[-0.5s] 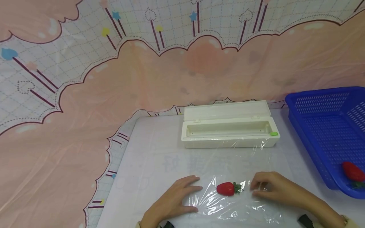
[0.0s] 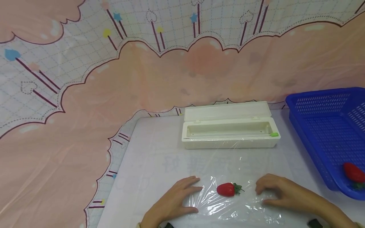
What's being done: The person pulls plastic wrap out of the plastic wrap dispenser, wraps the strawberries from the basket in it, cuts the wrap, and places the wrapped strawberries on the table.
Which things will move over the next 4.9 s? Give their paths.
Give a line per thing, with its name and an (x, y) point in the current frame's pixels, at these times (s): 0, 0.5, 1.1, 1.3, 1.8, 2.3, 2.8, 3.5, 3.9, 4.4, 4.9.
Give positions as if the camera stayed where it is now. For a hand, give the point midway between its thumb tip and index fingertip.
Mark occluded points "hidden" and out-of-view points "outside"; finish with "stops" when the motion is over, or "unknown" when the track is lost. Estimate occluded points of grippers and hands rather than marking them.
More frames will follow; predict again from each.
clear plastic wrap sheet: (231, 193) (231, 192) (231, 192) (231, 193) (231, 193) (231, 191) (230, 187) (230, 184) (230, 182) stops
right hand: (255, 199) (261, 212) (263, 213) (264, 215) (268, 217) (268, 213) (268, 205) (268, 190) (268, 185) (266, 177) (262, 173)

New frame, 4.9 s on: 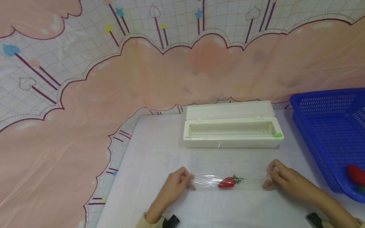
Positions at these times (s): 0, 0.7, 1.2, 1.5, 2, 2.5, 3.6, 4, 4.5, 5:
right hand: (264, 173) (263, 172) (262, 173) (262, 172) (259, 173) (258, 174) (255, 178) stops

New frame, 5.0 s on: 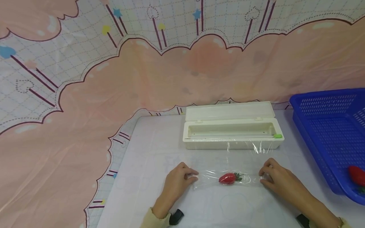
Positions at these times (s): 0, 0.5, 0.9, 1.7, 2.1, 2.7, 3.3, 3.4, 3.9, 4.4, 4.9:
red strawberry: (228, 179) (228, 180) (228, 180) (228, 176) (228, 176) (228, 173) (227, 168) (227, 167) (226, 164) stops
clear plastic wrap sheet: (230, 175) (230, 175) (230, 175) (230, 173) (231, 172) (230, 170) (229, 165) (229, 165) (228, 162) stops
left hand: (193, 177) (193, 177) (193, 178) (197, 185) (194, 181) (192, 177) (191, 170) (191, 169) (191, 165) stops
right hand: (256, 181) (257, 180) (256, 179) (254, 185) (256, 184) (257, 175) (256, 169) (256, 168) (253, 164) stops

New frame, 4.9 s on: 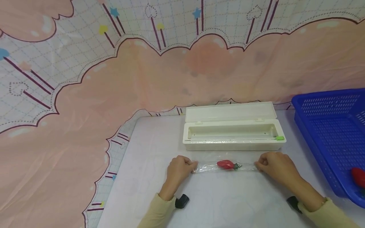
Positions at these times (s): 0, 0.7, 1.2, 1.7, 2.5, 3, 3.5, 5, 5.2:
clear plastic wrap sheet: (229, 162) (229, 162) (230, 162) (230, 162) (231, 163) (232, 162) (233, 162) (250, 162) (252, 162)
left hand: (192, 167) (191, 166) (190, 165) (190, 166) (190, 165) (188, 165) (203, 154) (268, 139) (270, 138)
right hand: (253, 166) (254, 165) (257, 165) (263, 167) (261, 166) (261, 166) (261, 166) (263, 156) (263, 156)

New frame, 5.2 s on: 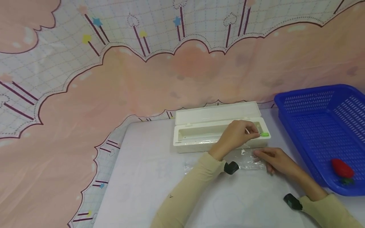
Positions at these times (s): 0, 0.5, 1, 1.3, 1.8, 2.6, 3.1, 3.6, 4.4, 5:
clear plastic wrap sheet: (241, 160) (243, 158) (246, 158) (243, 159) (244, 160) (242, 161) (243, 161) (241, 161) (237, 161) (229, 161)
green sliding cutter tab: (265, 134) (266, 134) (266, 134) (264, 135) (261, 136) (256, 136) (254, 136) (249, 137) (244, 137) (230, 138)
left hand: (255, 135) (259, 135) (263, 135) (259, 136) (257, 136) (251, 137) (250, 137) (246, 138) (240, 137) (226, 138)
right hand: (250, 153) (251, 151) (251, 150) (251, 148) (251, 149) (251, 149) (252, 149) stops

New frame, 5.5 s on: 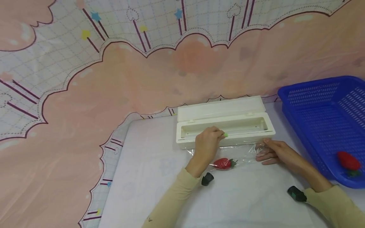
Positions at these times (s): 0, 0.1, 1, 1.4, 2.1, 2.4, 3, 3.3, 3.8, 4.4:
green sliding cutter tab: (225, 135) (225, 135) (217, 136) (211, 136) (206, 137) (202, 138) (198, 138) (197, 137) (190, 138) (183, 138)
left hand: (221, 135) (221, 135) (212, 136) (208, 136) (202, 137) (198, 138) (194, 137) (193, 137) (185, 138) (178, 139)

